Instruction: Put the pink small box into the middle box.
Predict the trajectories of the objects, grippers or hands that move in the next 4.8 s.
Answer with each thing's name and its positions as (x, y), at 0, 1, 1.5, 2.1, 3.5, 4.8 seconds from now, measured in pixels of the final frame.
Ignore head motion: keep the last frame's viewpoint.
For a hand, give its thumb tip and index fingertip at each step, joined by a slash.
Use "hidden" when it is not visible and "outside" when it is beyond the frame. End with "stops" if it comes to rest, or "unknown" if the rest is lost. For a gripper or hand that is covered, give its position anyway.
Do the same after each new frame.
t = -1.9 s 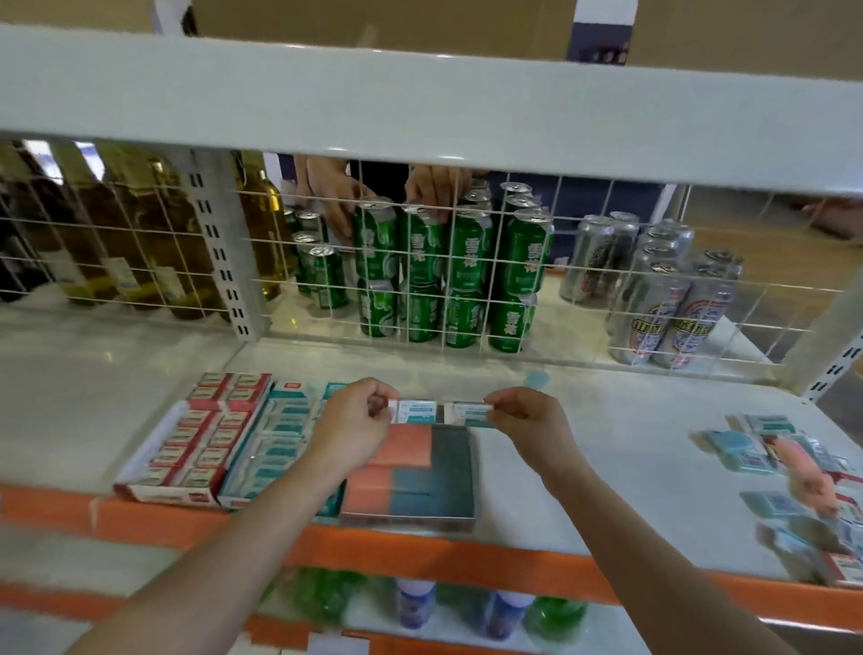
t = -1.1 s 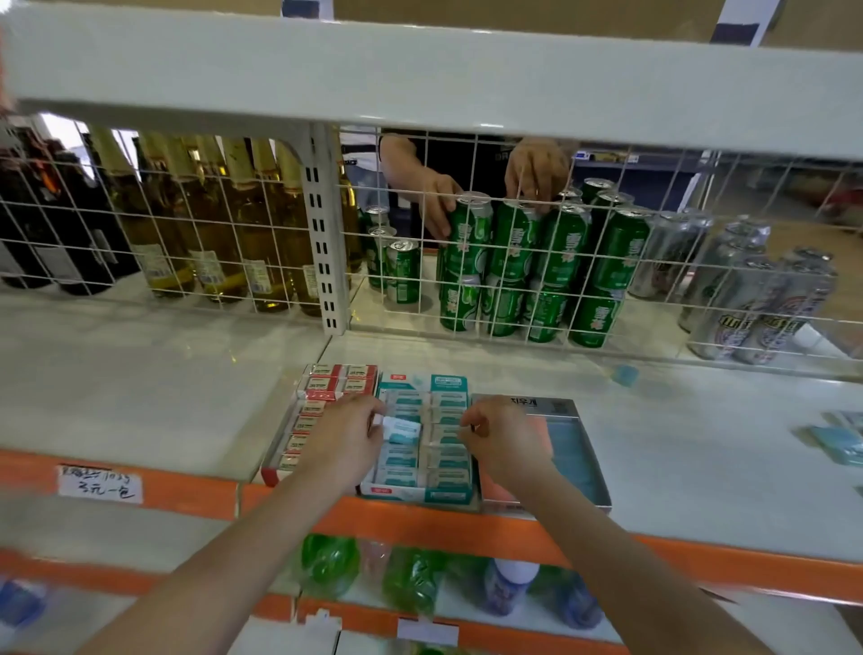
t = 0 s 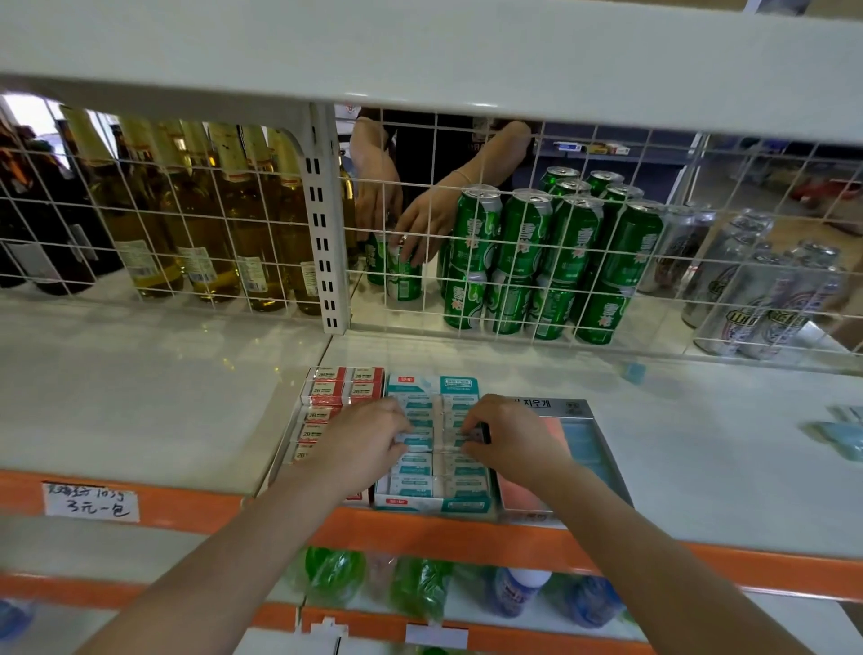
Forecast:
teal and white small box: (414, 438) (436, 434) hidden hidden hidden hidden
translucent blue eraser: outside outside hidden hidden (775, 450) (788, 472)
translucent blue eraser: hidden hidden hidden hidden (796, 459) (788, 482)
left hand: (415, 433)/(424, 415) (666, 453)/(659, 453) (794, 478)/(774, 441) outside (707, 448)/(690, 435) (721, 472)/(725, 445)
right hand: (464, 434)/(460, 422) (742, 467)/(721, 451) outside outside (811, 460)/(795, 445) (788, 488)/(765, 457)

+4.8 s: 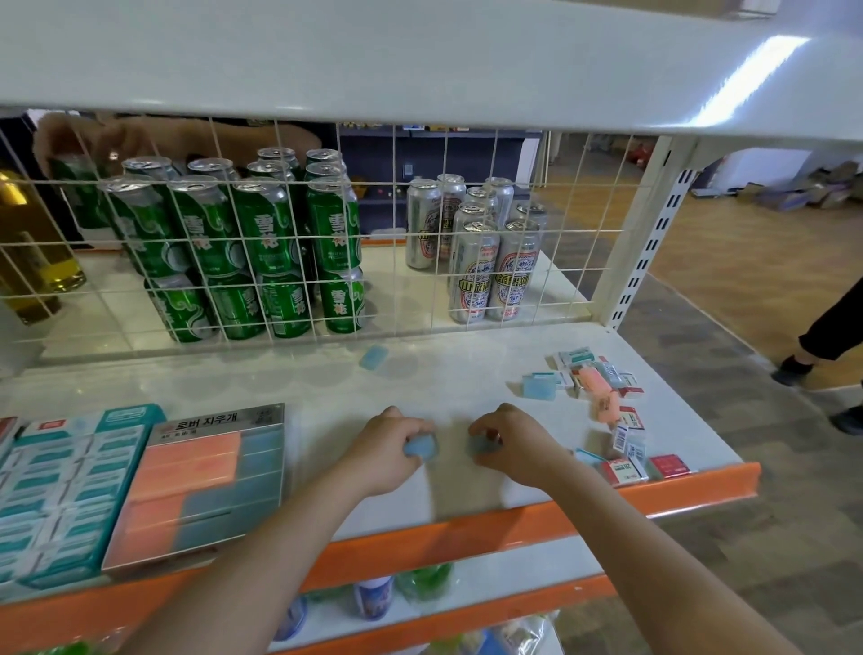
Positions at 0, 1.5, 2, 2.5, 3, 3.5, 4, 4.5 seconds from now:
translucent blue eraser: (419, 447) (403, 436) (404, 444) (401, 423) (405, 439) (375, 439) (228, 451) (186, 489)
translucent blue eraser: (481, 443) (485, 423) (474, 432) (463, 418) (454, 430) (429, 433) (289, 444) (265, 446)
left hand: (420, 448)/(433, 418) (397, 423)/(407, 411) (398, 442)/(409, 420) (388, 424)/(395, 410) (385, 441)/(399, 423) (351, 435)/(369, 422) (210, 444)/(234, 426) (166, 481)/(188, 458)
right hand: (477, 449)/(468, 422) (497, 420)/(480, 406) (490, 432)/(478, 421) (487, 420)/(471, 404) (475, 429)/(461, 415) (449, 433)/(435, 419) (318, 434)/(303, 425) (293, 427)/(286, 416)

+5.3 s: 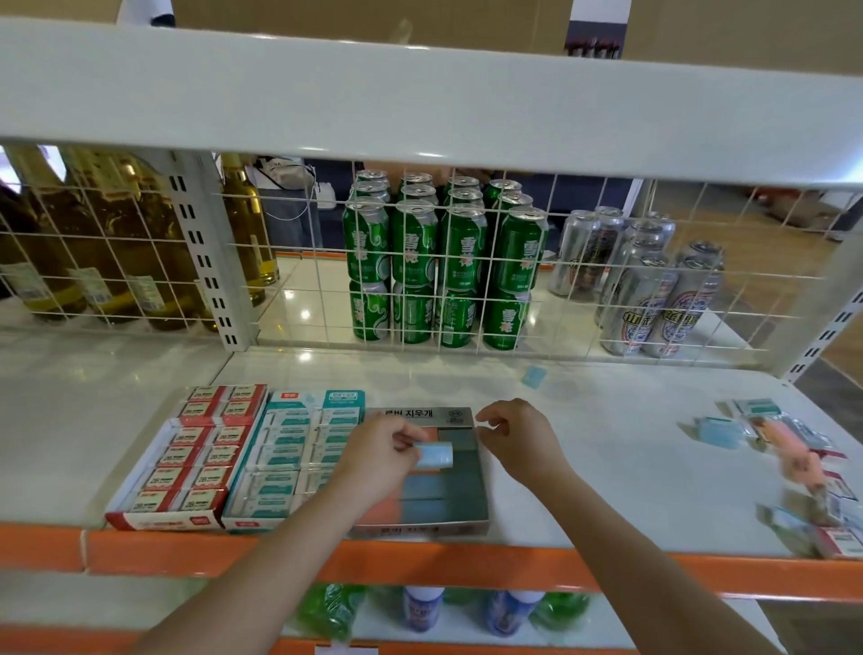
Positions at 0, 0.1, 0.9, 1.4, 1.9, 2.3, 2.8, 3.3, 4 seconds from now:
translucent blue eraser: (433, 455) (446, 459) stops
translucent blue eraser: (534, 377) (534, 377) (534, 377) (534, 377) (534, 377) (539, 375) (565, 418) (551, 438) (555, 437)
translucent blue eraser: (719, 432) (719, 432) (719, 432) (719, 432) (719, 432) (705, 440) (640, 453) (630, 461) (629, 460)
left hand: (416, 446)/(427, 435) (434, 449)/(442, 441) (433, 450)/(434, 426) (491, 418)/(497, 407) (581, 414)/(567, 397) (573, 402)/(547, 382) (593, 447)/(577, 414) (563, 441)/(542, 426) (551, 440)/(558, 428)
right hand: (480, 422)/(476, 410) (490, 421)/(485, 410) (471, 453)/(464, 441) (563, 438)/(551, 423) (711, 446)/(705, 414) (705, 438)/(690, 423) (636, 456)/(624, 437) (627, 465)/(625, 437) (626, 467)/(612, 434)

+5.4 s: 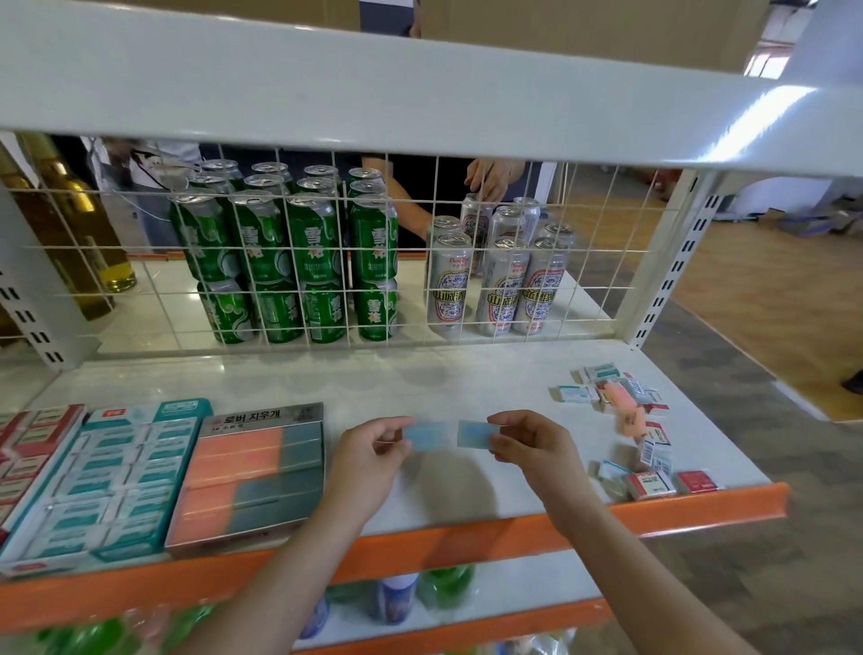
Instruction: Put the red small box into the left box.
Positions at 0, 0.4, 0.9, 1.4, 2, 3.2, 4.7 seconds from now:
translucent blue eraser: (425, 435) (363, 443) (251, 480) (247, 490) (251, 485) (259, 485) (259, 485)
translucent blue eraser: (476, 434) (414, 440) (301, 472) stops
left hand: (406, 441)/(417, 420) (347, 444)/(357, 428) (232, 475)/(243, 451) (238, 480)/(240, 450) (257, 480)/(264, 443) (536, 436)/(537, 436) (572, 415)/(573, 423)
right hand: (492, 440)/(488, 423) (435, 444)/(429, 429) (320, 458)/(315, 446) (306, 471)/(308, 448) (302, 474)/(304, 452) (634, 462)/(634, 438) (641, 476)/(636, 468)

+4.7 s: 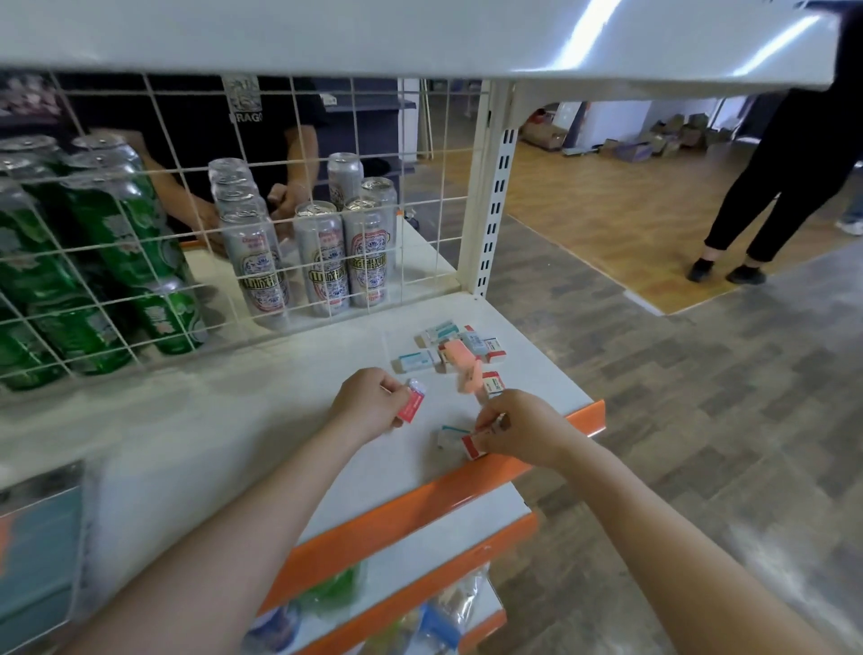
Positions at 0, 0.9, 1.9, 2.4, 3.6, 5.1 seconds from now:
red and white small box: (410, 401) (301, 447) (306, 453) (309, 453) (271, 461) outside
red and white small box: (477, 442) (382, 435) (347, 435) (359, 432) (325, 455) outside
left hand: (404, 389)/(404, 399) (317, 446)/(305, 449) (298, 458)/(305, 441) (303, 458)/(327, 427) (249, 471)/(254, 457) outside
right hand: (474, 436)/(472, 427) (402, 417)/(398, 404) (367, 415)/(370, 403) (391, 414)/(371, 401) (364, 439)/(359, 424) (115, 493)/(97, 487)

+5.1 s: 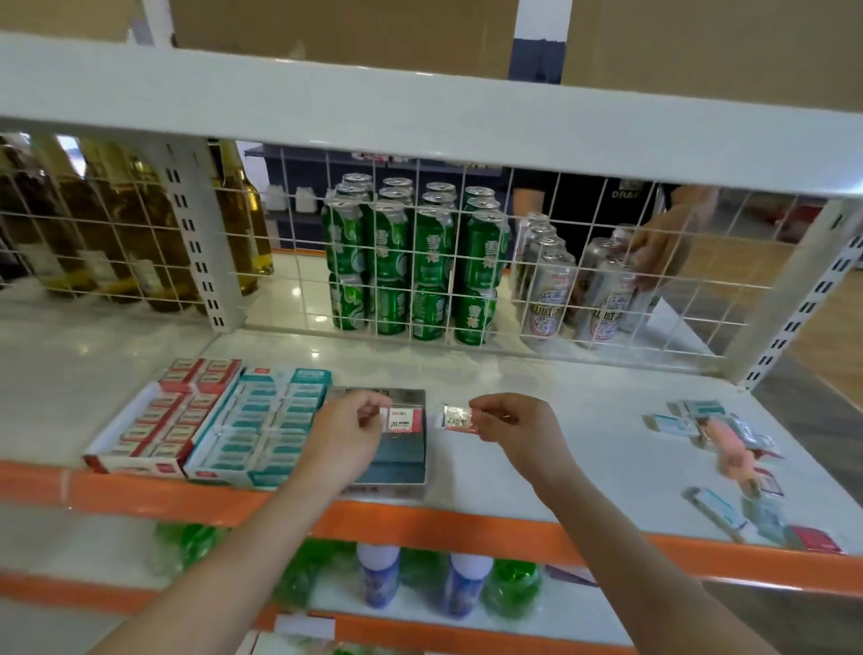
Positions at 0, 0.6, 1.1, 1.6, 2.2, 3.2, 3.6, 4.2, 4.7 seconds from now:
red and white small box: (401, 420) (187, 405) (160, 399) (161, 391) hidden hidden hidden hidden hidden
red and white small box: (458, 419) (235, 401) (199, 397) (194, 390) hidden hidden hidden hidden hidden
teal and white small box: (721, 511) (721, 511) (721, 511) (721, 511) (721, 511) (721, 511) (721, 511) (611, 442) (550, 416)
teal and white small box: (674, 425) (674, 425) (674, 425) (674, 425) (674, 425) (674, 425) (674, 425) (674, 425) (642, 423)
left hand: (380, 411)/(393, 394) (161, 396)/(182, 382) (149, 384)/(162, 370) (165, 390)/(180, 372) (266, 379)/(280, 374) (630, 475)/(634, 442) (697, 498)/(711, 474) (601, 450)/(591, 437) (539, 425)/(535, 415)
right hand: (473, 416)/(467, 408) (252, 394)/(248, 388) (210, 382)/(212, 380) (187, 390)/(199, 385) (347, 376)/(344, 366) (714, 482)/(706, 460) (771, 495)/(752, 473) (697, 445)/(690, 423) (648, 418)/(634, 412)

